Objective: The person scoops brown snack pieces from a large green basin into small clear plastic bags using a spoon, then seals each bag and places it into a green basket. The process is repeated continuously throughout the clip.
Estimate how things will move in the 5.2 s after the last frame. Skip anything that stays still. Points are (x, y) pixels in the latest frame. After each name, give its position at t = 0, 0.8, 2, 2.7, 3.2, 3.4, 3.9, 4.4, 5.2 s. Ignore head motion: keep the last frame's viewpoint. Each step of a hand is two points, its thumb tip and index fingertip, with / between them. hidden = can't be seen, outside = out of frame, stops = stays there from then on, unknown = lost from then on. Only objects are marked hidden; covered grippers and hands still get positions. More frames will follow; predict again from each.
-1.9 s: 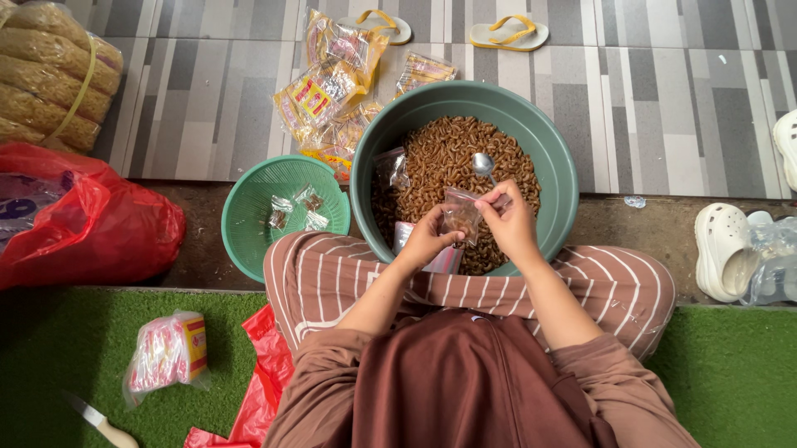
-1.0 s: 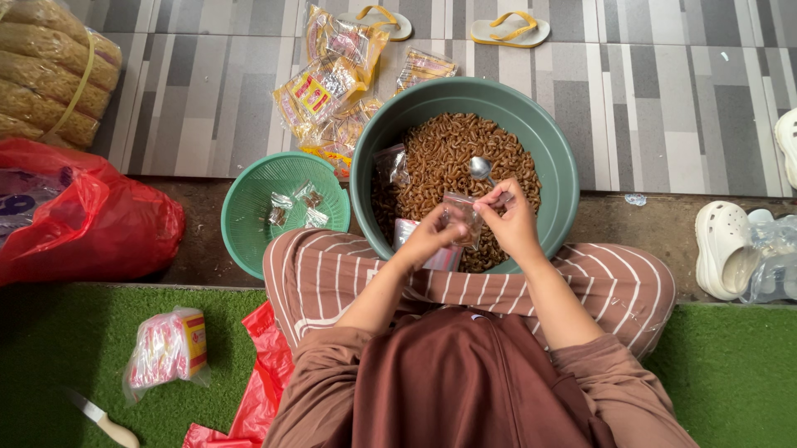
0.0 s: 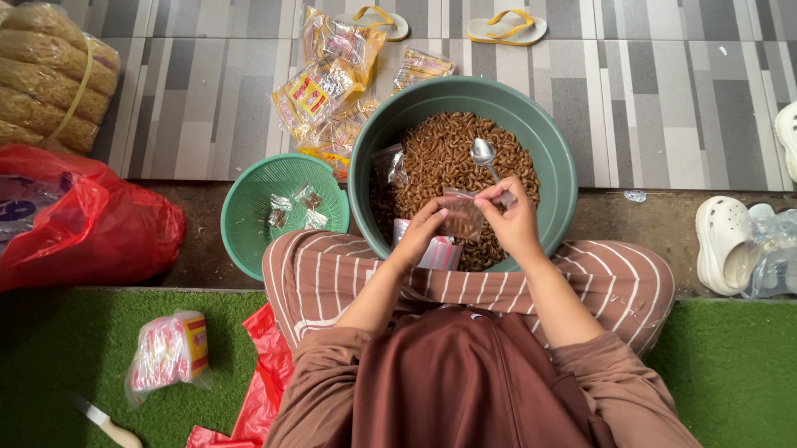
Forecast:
metal spoon: (491, 167) (501, 182) (503, 189) (478, 198) (480, 205) (482, 210) (517, 221) (512, 219) (495, 207)
small clear plastic bag: (461, 213) (433, 202) (432, 202) (437, 202) (447, 211) (449, 213) (454, 220) (451, 222) (389, 163)
left hand: (446, 210)/(458, 199) (425, 196)/(425, 199) (424, 199)/(431, 191) (427, 199)/(433, 188) (438, 203)/(444, 203) (434, 203)/(440, 201) (446, 212)/(448, 212) (447, 212)/(446, 215) (394, 176)/(383, 164)
right hand: (478, 200)/(492, 195) (510, 183)/(507, 183) (537, 187)/(523, 183) (502, 210)/(494, 207) (464, 206)/(469, 206) (464, 208)/(470, 210) (457, 220)/(462, 215) (453, 220)/(463, 218) (482, 209)/(485, 204)

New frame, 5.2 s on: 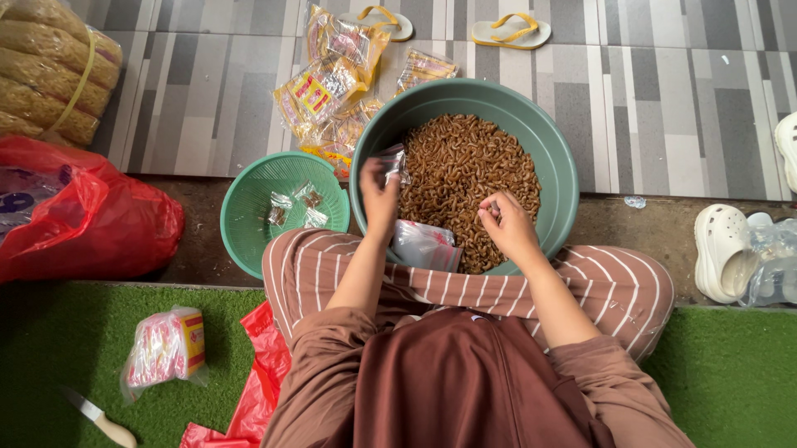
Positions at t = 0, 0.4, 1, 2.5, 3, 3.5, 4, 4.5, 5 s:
metal spoon: (494, 210) (496, 210) hidden (483, 226) (505, 209) (495, 211) (497, 210) (493, 211) (497, 220)
small clear plastic bag: (390, 165) (391, 166) (391, 166) (391, 166) (391, 166) (391, 166) (296, 136) hidden hidden
small clear plastic bag: hidden hidden (457, 226) (475, 221) (418, 207) (408, 199) hidden hidden hidden
left hand: (394, 178)/(383, 166) (440, 252)/(440, 235) (445, 227)/(444, 229) (465, 243)/(467, 213) (433, 213)/(421, 201) (412, 202)/(403, 188) (317, 151)/(304, 137) (332, 196)/(326, 192) (351, 210)/(350, 210)
right hand: (482, 212)/(485, 207) (483, 210)/(486, 207) (469, 225)/(470, 218) (469, 234)/(470, 216) (531, 181)/(519, 185) (520, 189)/(509, 193) (524, 189)/(512, 193) (519, 191)/(508, 195) (525, 201)/(512, 203)

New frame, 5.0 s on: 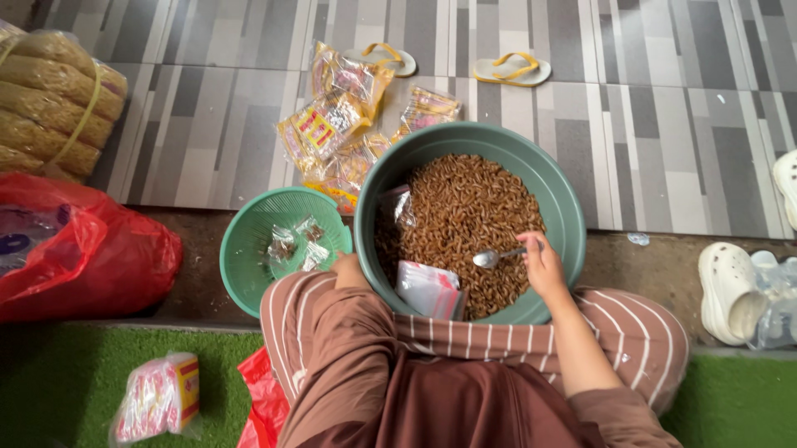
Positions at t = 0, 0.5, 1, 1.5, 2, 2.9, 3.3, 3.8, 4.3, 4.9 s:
metal spoon: (503, 255) (499, 251) (497, 251) (507, 245) (518, 243) (530, 220) (521, 236) (516, 225) (509, 237) (511, 229)
green plastic basket: (286, 249) (290, 199) (310, 199) (312, 219) stops
small clear plastic bag: hidden hidden hidden (296, 202) (376, 215) (439, 227) (454, 248) (442, 252) (424, 252) (439, 244)
left hand: (354, 241)/(351, 240) (355, 208)/(349, 201) (358, 248)/(357, 247) (312, 190)/(289, 184) (399, 217)/(375, 191) (462, 238)/(437, 214) (474, 267)/(455, 235) (444, 241)/(443, 227) (426, 235)/(431, 212) (458, 256)/(438, 223)
right hand: (531, 236)/(518, 237) (530, 233)/(517, 236) (528, 232)/(516, 235) (540, 225)/(528, 228) (537, 224)/(521, 228) (585, 211)/(562, 215) (564, 219)/(542, 226) (543, 226)/(534, 226) (539, 226)/(524, 228) (562, 223)/(540, 227)

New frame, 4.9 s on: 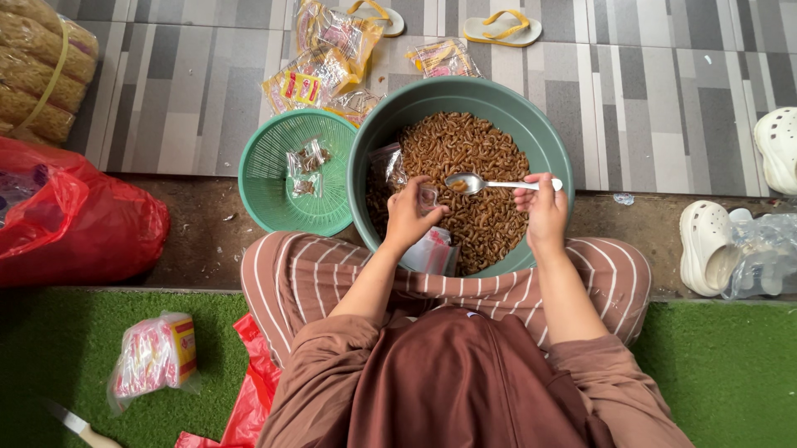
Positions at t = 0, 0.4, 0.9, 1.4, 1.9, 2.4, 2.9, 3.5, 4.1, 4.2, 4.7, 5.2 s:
metal spoon: (498, 184) (507, 193) (496, 196) (494, 188) (479, 205) (499, 192) (490, 198) (478, 199) (476, 200) (474, 201) (511, 212) (465, 202)
small clear plastic bag: (427, 199) (419, 196) (420, 198) (427, 201) (439, 206) (460, 195) (463, 184) (451, 209) (449, 209) stops
left hand: (446, 210)/(427, 179) (438, 205)/(420, 179) (440, 207)/(421, 181) (446, 213)/(429, 181) (462, 219)/(441, 180) (457, 217)/(454, 206) (437, 203)/(439, 183) (443, 205)/(452, 201) (439, 201)/(439, 200) stops
right hand: (547, 177)/(527, 182) (538, 184)/(524, 188) (527, 186)/(512, 188) (534, 184)/(516, 189) (463, 208)/(461, 200) (479, 190)/(482, 190) (475, 192)/(477, 188) (461, 201)/(465, 198) (460, 207)/(458, 191) (458, 209)/(456, 188) (454, 213)/(453, 192) (447, 205)/(450, 187)

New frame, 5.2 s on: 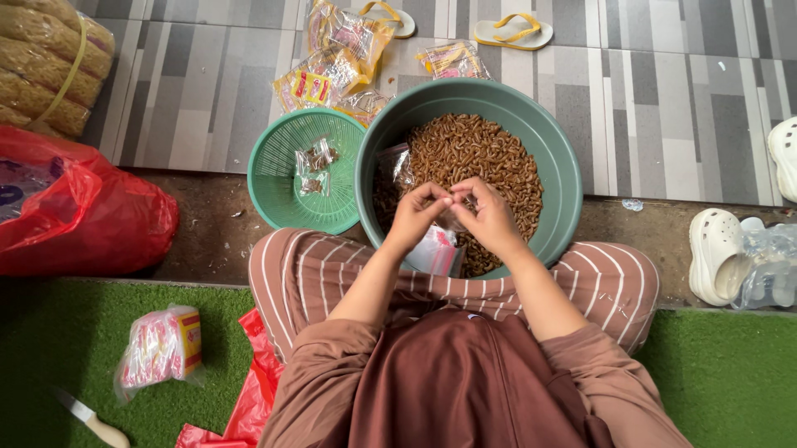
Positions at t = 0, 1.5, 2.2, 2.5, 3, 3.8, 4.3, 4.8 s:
metal spoon: (472, 203) (504, 203) (499, 242) (487, 218) (475, 221) (532, 232) (520, 208) (510, 187)
small clear plastic bag: (451, 212) (302, 176) stops
small clear plastic bag: hidden hidden (465, 223) (457, 206) (462, 208) (455, 209) (452, 216) (417, 193)
left hand: (448, 201)/(448, 201) (434, 233)/(434, 233) (447, 212)/(456, 215) (440, 200)/(435, 195) (456, 216)/(450, 222) (465, 229)/(461, 226) (459, 218)/(455, 203) (433, 198)/(421, 185)
right hand: (454, 205)/(457, 188) (488, 207)/(492, 188) (477, 220)/(473, 223) (468, 218)/(470, 221) (458, 224)/(463, 224) (471, 223)/(461, 205) (464, 209)/(461, 209) (518, 189)/(517, 185)

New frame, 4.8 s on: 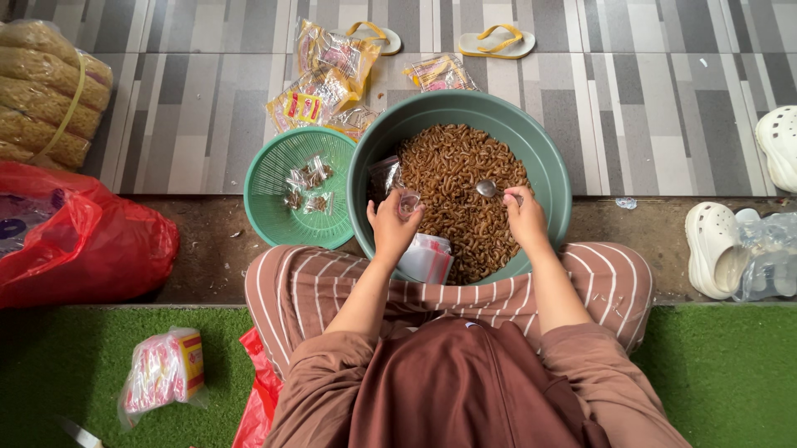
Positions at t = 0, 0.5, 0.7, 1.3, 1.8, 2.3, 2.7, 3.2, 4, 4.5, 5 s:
metal spoon: (499, 193) (494, 208) (502, 200) (486, 199) (496, 185) (491, 207) (495, 199) (461, 211) hidden hidden (529, 221)
small clear plastic bag: (408, 204) (412, 207) (415, 208) (427, 215) (418, 209) (415, 212) (419, 213) (423, 217) (444, 213) (451, 200) (449, 210)
left hand: (424, 208)/(411, 195) (426, 210)/(414, 198) (429, 213)/(418, 201) (434, 224)/(423, 203) (435, 218)/(422, 201) (433, 218)/(420, 203) (434, 222)/(422, 203) (436, 226)/(423, 203) (448, 236)/(441, 201) (425, 205)/(436, 206) (442, 224)/(444, 201)
right hand: (507, 194)/(507, 191) (514, 196)/(498, 201) (530, 190)/(514, 194) (521, 181)/(503, 190) (519, 182)/(510, 184) (515, 200)/(502, 201) (531, 194)/(515, 197) (481, 212)/(474, 217) (460, 208)/(460, 208) (474, 198)/(476, 197) (469, 207)/(468, 201)

